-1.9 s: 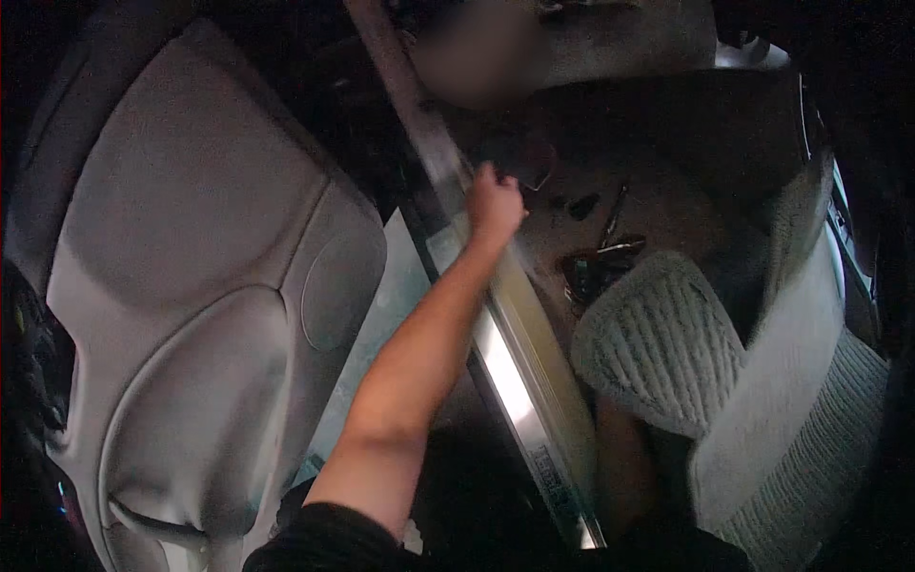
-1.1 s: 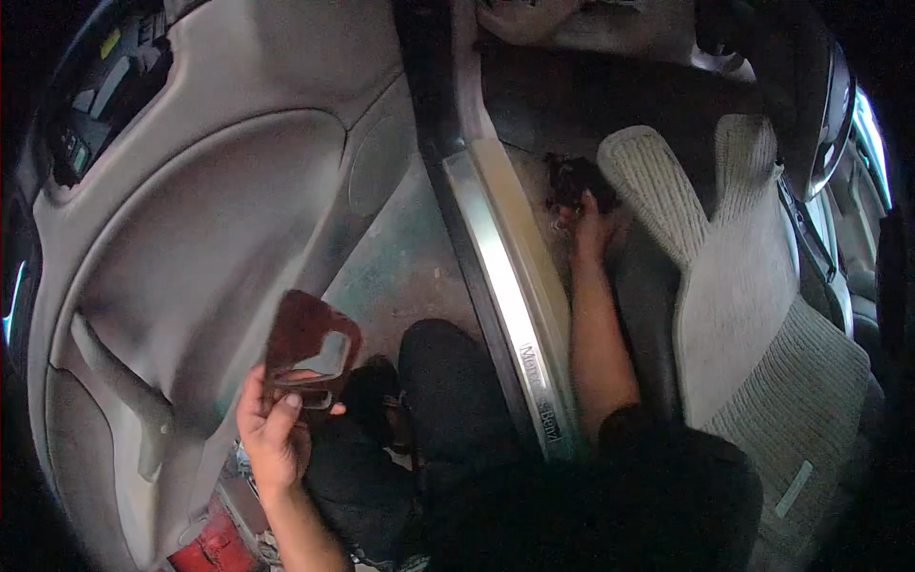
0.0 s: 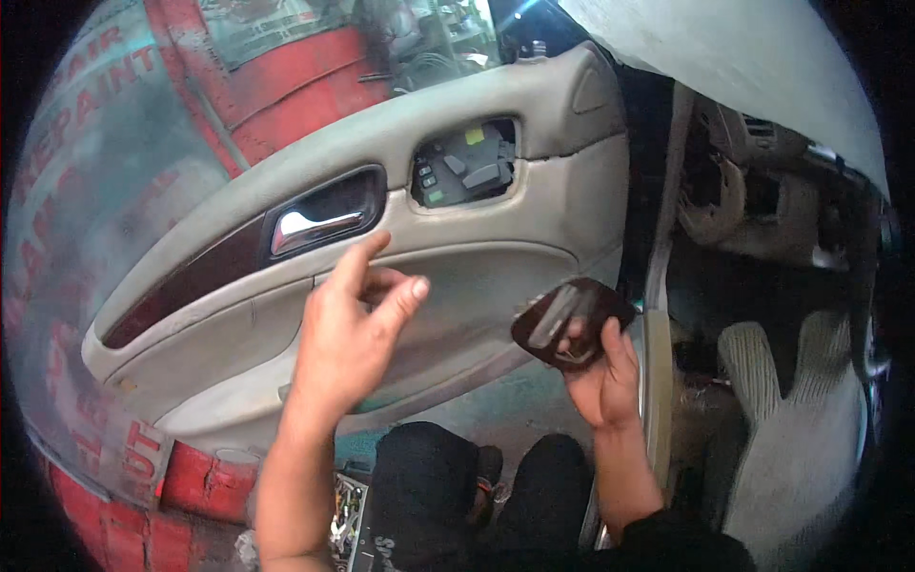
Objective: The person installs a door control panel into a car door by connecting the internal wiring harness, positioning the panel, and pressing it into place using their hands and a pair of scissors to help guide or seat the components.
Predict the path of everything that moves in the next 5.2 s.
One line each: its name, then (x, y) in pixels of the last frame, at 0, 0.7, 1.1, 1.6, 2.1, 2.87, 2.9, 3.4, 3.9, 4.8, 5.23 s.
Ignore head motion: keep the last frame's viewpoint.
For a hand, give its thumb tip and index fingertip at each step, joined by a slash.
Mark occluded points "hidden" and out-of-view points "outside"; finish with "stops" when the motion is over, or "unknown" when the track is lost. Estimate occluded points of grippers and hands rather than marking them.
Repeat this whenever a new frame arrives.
glossy dark wood switch trim plate: (572, 323) (658, 330) (629, 333) (621, 329) (614, 329) (602, 330) (603, 331) (613, 324) (612, 326) (614, 312) (610, 311)
black seat control switch module: (463, 164) (462, 157) (458, 158) (479, 156) (483, 160) (470, 159) (471, 161) (456, 155) (461, 157) (497, 161) (486, 153)
left hand: (431, 286)/(393, 241) (467, 176)/(454, 203) (449, 178)/(447, 186) (477, 186)/(463, 159) (472, 187)/(462, 170) (475, 198)/(448, 161) (473, 200)/(437, 163) (453, 201)/(417, 184) (448, 191)/(412, 160) (479, 184)/(477, 134) (476, 172)/(485, 142)
right hand: (614, 319)/(586, 305) (710, 350)/(691, 320) (674, 348)/(662, 320) (663, 342)/(656, 316) unknown

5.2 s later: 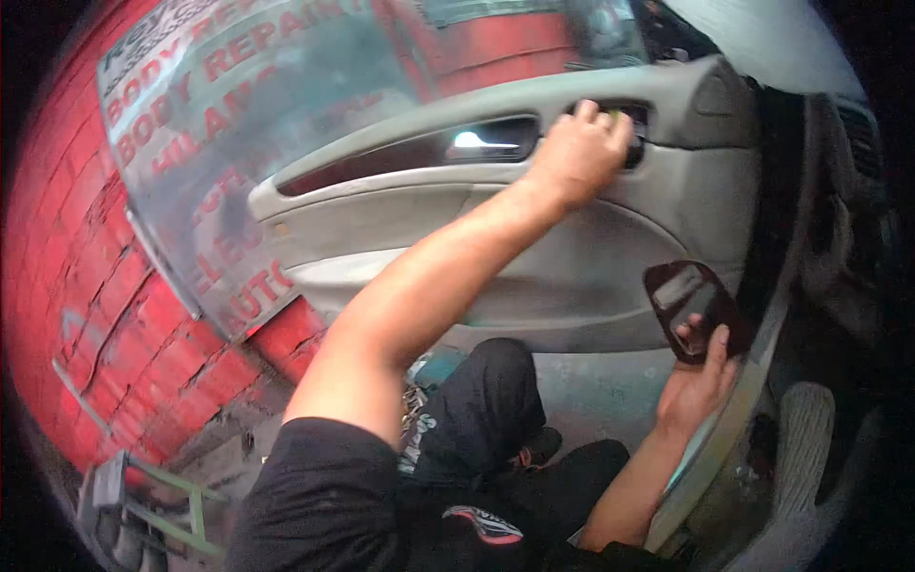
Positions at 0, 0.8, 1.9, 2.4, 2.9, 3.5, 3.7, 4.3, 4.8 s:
glossy dark wood switch trim plate: (693, 310) (677, 329) (605, 302) (514, 226) (560, 237) (600, 244) (573, 233) (567, 230) (565, 234)
black seat control switch module: (618, 134) (599, 219) (614, 254) (615, 259) (596, 264) (598, 260) (576, 247) (565, 240) (561, 246)
left hand: (608, 148)/(618, 126) (603, 252)/(619, 208) (560, 273)/(568, 258) (467, 237)/(469, 216) (515, 256)/(501, 223) (549, 267)/(534, 224) (533, 265)/(515, 224) (529, 271)/(511, 227) (526, 264)/(506, 234)
right hand: (723, 334)/(722, 316) (719, 336)/(711, 320) (666, 284)/(627, 270) (651, 278)/(639, 252) (629, 275)/(611, 249) (617, 285)/(615, 249) (597, 280)/(606, 242) (567, 275)/(609, 219) (568, 276)/(608, 221)

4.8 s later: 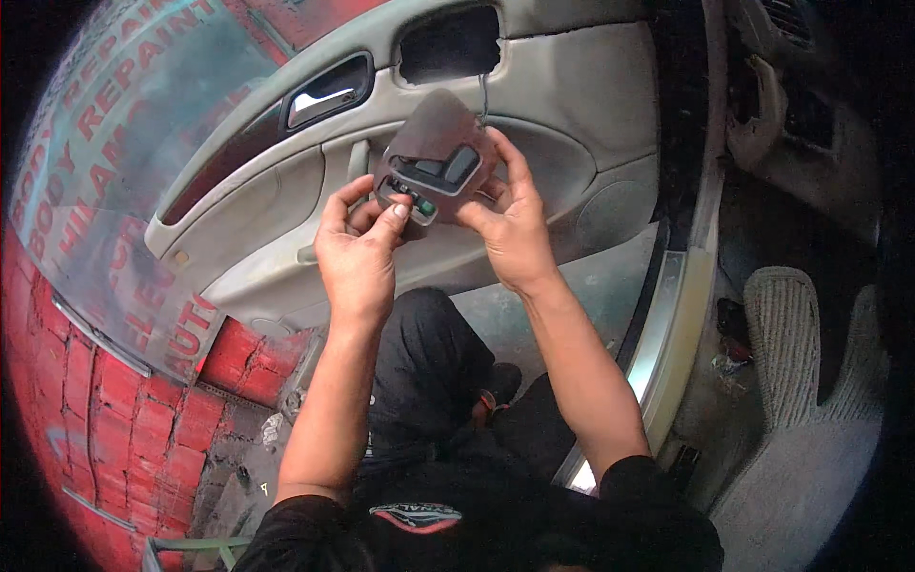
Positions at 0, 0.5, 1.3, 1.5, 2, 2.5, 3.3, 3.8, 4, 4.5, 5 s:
glossy dark wood switch trim plate: (436, 160) (439, 159) (445, 160) (447, 159) (461, 171) (462, 168) (475, 164) (473, 159) (464, 156) (471, 172) (525, 185)
black seat control switch module: (435, 174) (433, 172) (441, 173) (443, 172) (454, 158) (455, 156) (458, 147) (453, 139) (458, 161) (460, 160) (493, 188)
left hand: (399, 206)/(374, 181) (398, 197)/(369, 177) (398, 187)/(406, 178) (402, 187)/(398, 172) (424, 207)/(401, 170) (425, 207)/(407, 163) (441, 202)/(415, 163) (440, 187)/(416, 157) (428, 178)/(407, 152) (442, 200)/(423, 161) (461, 209)/(434, 169)
right hand: (452, 205)/(485, 133) (477, 153)/(479, 143) (497, 147)/(462, 147) (501, 146)/(462, 140) (517, 145)/(498, 113) (498, 156)/(483, 118) (506, 148)/(493, 119) (506, 143)/(493, 117) (501, 135)/(487, 111) (529, 144)/(506, 123) (538, 181)/(502, 161)

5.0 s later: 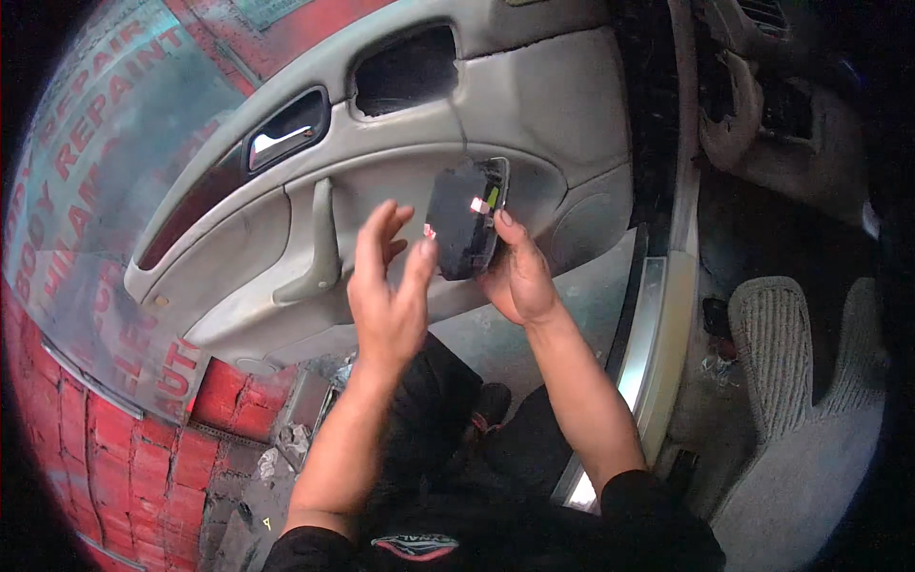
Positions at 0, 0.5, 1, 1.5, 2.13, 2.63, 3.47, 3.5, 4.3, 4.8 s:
glossy dark wood switch trim plate: (495, 212) (503, 207) (529, 207) (444, 210) (499, 168) (426, 202) (429, 138) (438, 151) (416, 185) (408, 184)
black seat control switch module: (462, 219) (489, 220) (491, 211) (483, 221) (472, 210) (407, 205) (421, 156) (430, 167) (413, 206) (402, 203)
left hand: (431, 244)/(400, 204) (477, 210)/(466, 166) (459, 207)/(433, 167) (475, 237)/(454, 213) (454, 238)/(433, 205) (409, 239)/(386, 199) (375, 147)/(394, 136) (381, 160)/(398, 147) (400, 223)/(377, 171) (381, 219)/(377, 189)
right hand: (507, 207)/(470, 188) (511, 226)/(490, 186) (535, 208)/(489, 185) (536, 209)/(478, 204) (485, 223)/(485, 206) (442, 291)/(440, 214) (489, 227)/(507, 173) (489, 225)/(509, 168) (461, 226)/(473, 166) (454, 163)/(451, 142)

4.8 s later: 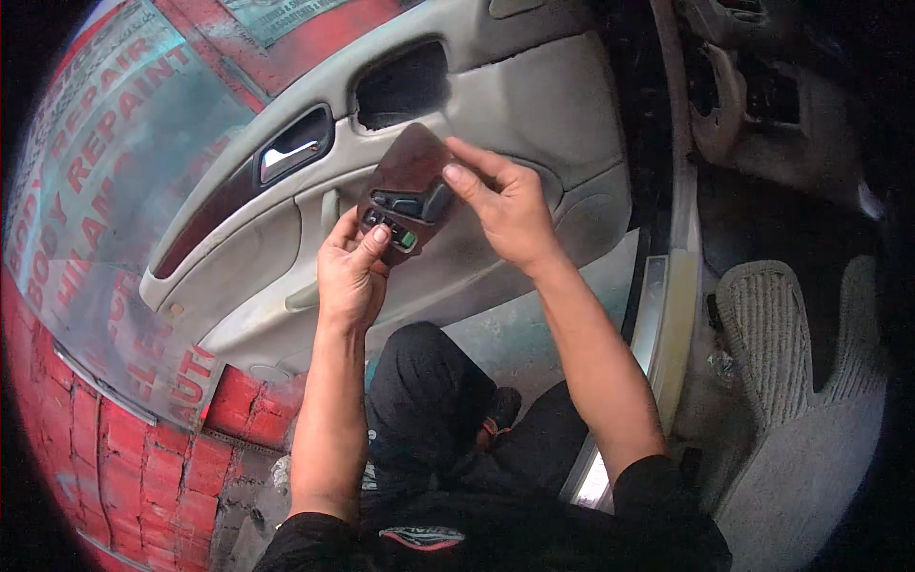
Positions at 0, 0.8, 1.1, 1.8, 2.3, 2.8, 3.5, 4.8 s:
glossy dark wood switch trim plate: (407, 192) (425, 183) (425, 204) (426, 193) (397, 103) (407, 91) (409, 91) hidden
black seat control switch module: (403, 210) (420, 200) (421, 221) (423, 212) (388, 121) (399, 107) (401, 106) hidden
left hand: (384, 226)/(380, 198) (403, 220)/(401, 202) (375, 207)/(393, 193) (436, 251)/(378, 174) (393, 162)/(350, 81) (391, 145)/(370, 60) (381, 143)/(373, 58) unknown
right hand: (449, 170)/(446, 150) (465, 163)/(474, 138) (472, 182)/(454, 174) (466, 173)/(455, 166) (462, 170)/(458, 146) (485, 231)/(469, 223) (475, 250)/(460, 245) (446, 286)/(453, 273)

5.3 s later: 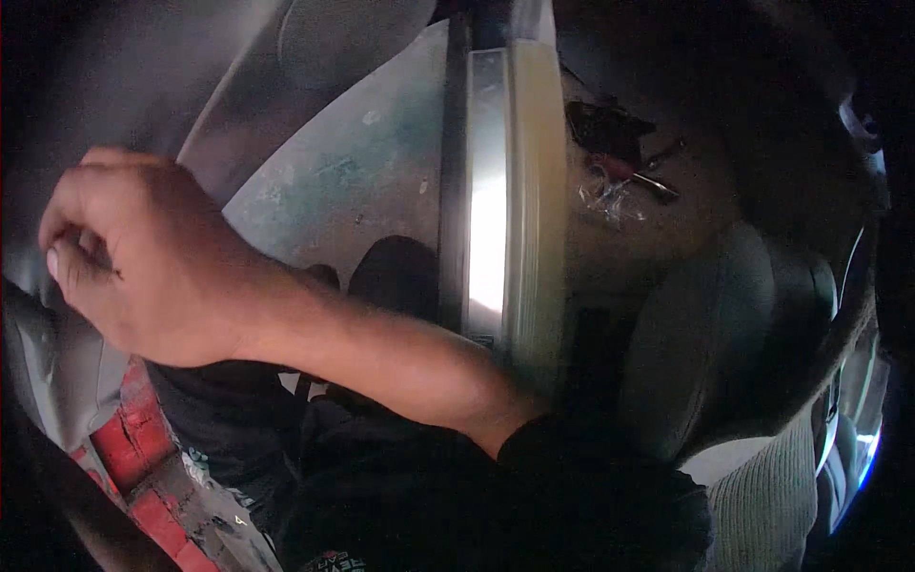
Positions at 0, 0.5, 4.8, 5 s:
right hand: (66, 266)/(73, 252) (92, 286)/(87, 265) (82, 336)/(78, 317) (97, 311)/(91, 293)

